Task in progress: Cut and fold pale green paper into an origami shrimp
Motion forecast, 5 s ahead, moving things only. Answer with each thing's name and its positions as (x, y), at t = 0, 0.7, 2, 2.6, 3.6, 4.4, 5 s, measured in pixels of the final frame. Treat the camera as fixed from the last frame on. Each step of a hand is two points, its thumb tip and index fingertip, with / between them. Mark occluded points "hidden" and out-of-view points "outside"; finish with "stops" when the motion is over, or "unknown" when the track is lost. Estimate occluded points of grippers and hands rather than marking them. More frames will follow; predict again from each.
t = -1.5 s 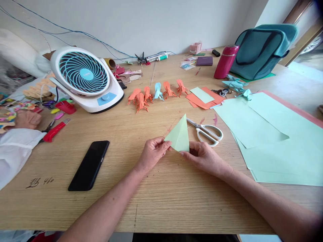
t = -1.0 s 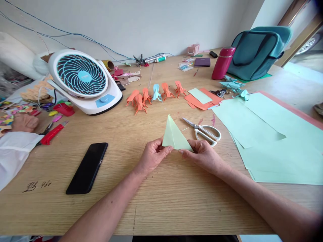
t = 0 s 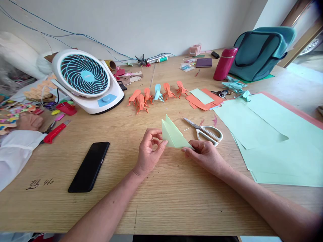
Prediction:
folded pale green paper: (174, 135) (181, 154) (183, 145) (174, 142) (177, 150) (177, 153) (176, 150)
left hand: (167, 141)/(163, 135) (169, 151)/(178, 153) (179, 149)/(172, 140) (165, 140)/(164, 139) (166, 143)/(169, 143) (169, 141)/(170, 143) (168, 138)/(167, 139)
right hand: (183, 150)/(190, 158) (192, 143)/(181, 137) (201, 139)/(189, 128) (186, 149)/(180, 135) (183, 153)/(179, 136) (183, 164)/(177, 143) (185, 169)/(177, 163)

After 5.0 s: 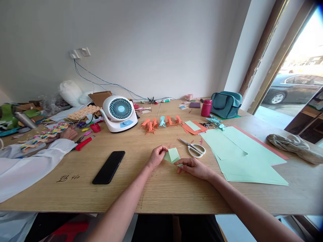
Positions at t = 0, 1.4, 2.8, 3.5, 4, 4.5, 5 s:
folded pale green paper: (174, 157) (177, 166) (183, 167) (180, 170) (180, 172) stops
left hand: (169, 149)/(168, 151) (165, 159)/(172, 162) (178, 170)/(179, 165) (177, 171)/(173, 169) (176, 172)/(173, 168) stops
right hand: (179, 166)/(174, 166) (184, 161)/(179, 158) (182, 165)/(178, 162) (182, 167)/(180, 166) (180, 168)/(178, 170) (177, 171)/(179, 171) (176, 172)/(179, 171)

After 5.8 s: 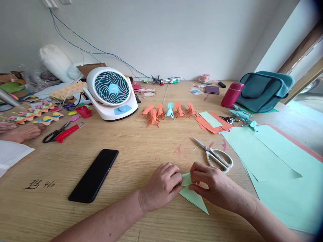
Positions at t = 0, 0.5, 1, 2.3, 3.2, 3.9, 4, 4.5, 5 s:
folded pale green paper: (190, 191) (189, 187) (186, 180) (187, 179) (187, 183) (187, 180) (187, 182) (187, 180) (189, 182)
left hand: (183, 187)/(179, 185) (180, 184)/(179, 184) (184, 186)/(178, 178) (173, 175)/(180, 177) (181, 186)/(176, 180) (183, 185)/(177, 183) (182, 185)/(177, 183) (183, 187)/(178, 182) (180, 181)/(175, 181)
right hand: (192, 185)/(197, 189) (191, 184)/(194, 189) (190, 183)/(196, 188) (193, 181)/(193, 178) (192, 182)/(196, 186) (192, 180)/(195, 182) (192, 180)/(195, 181) (193, 183)/(195, 181) (192, 178)/(197, 180)

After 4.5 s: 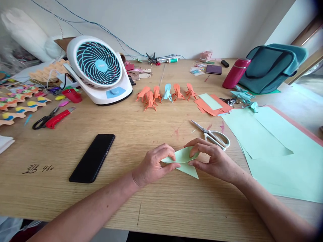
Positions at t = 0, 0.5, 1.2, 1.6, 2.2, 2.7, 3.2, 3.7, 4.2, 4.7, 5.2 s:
folded pale green paper: (184, 160) (186, 162) (188, 157) (188, 155) (187, 154) (188, 153) (186, 154) (187, 155) (189, 156) (190, 156) (190, 163)
left hand: (180, 166)/(176, 162) (177, 161)/(173, 161) (172, 150)/(170, 151) (172, 147)/(169, 147) (170, 147)/(166, 143) (168, 148)/(167, 146) (167, 150)/(167, 155) (167, 150)/(168, 155) (167, 150)/(168, 149) (168, 151)/(168, 151) (171, 157)/(171, 159)
right hand: (190, 162)/(192, 160) (190, 157)/(194, 160) (193, 151)/(196, 155) (194, 149)/(197, 153) (196, 151)/(197, 152) (197, 151)/(200, 152) (197, 156)/(198, 158) (196, 157)/(198, 159) (197, 152)/(200, 154) (198, 152)/(201, 154) (194, 161)/(197, 162)

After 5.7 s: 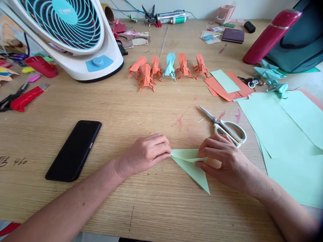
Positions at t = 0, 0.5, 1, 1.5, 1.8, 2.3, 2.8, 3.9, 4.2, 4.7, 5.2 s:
left hand: (170, 153)/(170, 155) (171, 155)/(171, 157) (171, 155)/(170, 157) (170, 154)/(169, 157) (169, 153)/(168, 156) (170, 151)/(168, 154) (169, 151)/(167, 155) (164, 146)/(163, 153) (163, 148)/(163, 154) (158, 160)/(170, 154) (163, 155)/(167, 156)
right hand: (198, 161)/(200, 162) (199, 168)/(196, 167) (195, 166)/(198, 167) (194, 161)/(202, 167) (195, 158)/(204, 166) (197, 155)/(201, 161) stops

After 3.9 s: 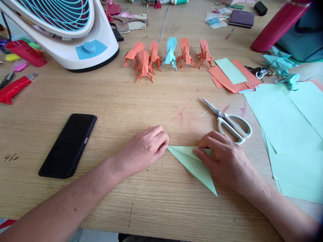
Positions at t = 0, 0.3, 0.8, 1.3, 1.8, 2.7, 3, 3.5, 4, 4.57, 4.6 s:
folded pale green paper: (196, 165) (195, 167) (197, 167) (195, 167) (196, 167) (196, 167) (195, 167) (192, 167) (193, 171) (198, 173) (198, 173)
left hand: (164, 142)/(163, 149) (163, 143)/(163, 150) (157, 156)/(170, 149) (163, 151)/(167, 151) (165, 151)/(167, 154) (159, 154)/(167, 150) (166, 153)/(167, 152) (172, 161)/(167, 156) (173, 161)/(171, 155) (175, 159)/(173, 157) (176, 158)/(173, 156)
right hand: (199, 149)/(200, 153) (198, 151)/(201, 156) (199, 151)/(201, 157) (197, 151)/(201, 157) (197, 152)/(202, 157) (197, 151)/(200, 156) (197, 153)/(200, 158) (197, 157)/(198, 161) (196, 156)/(197, 162) (199, 158)/(201, 162) (200, 157)/(201, 161)

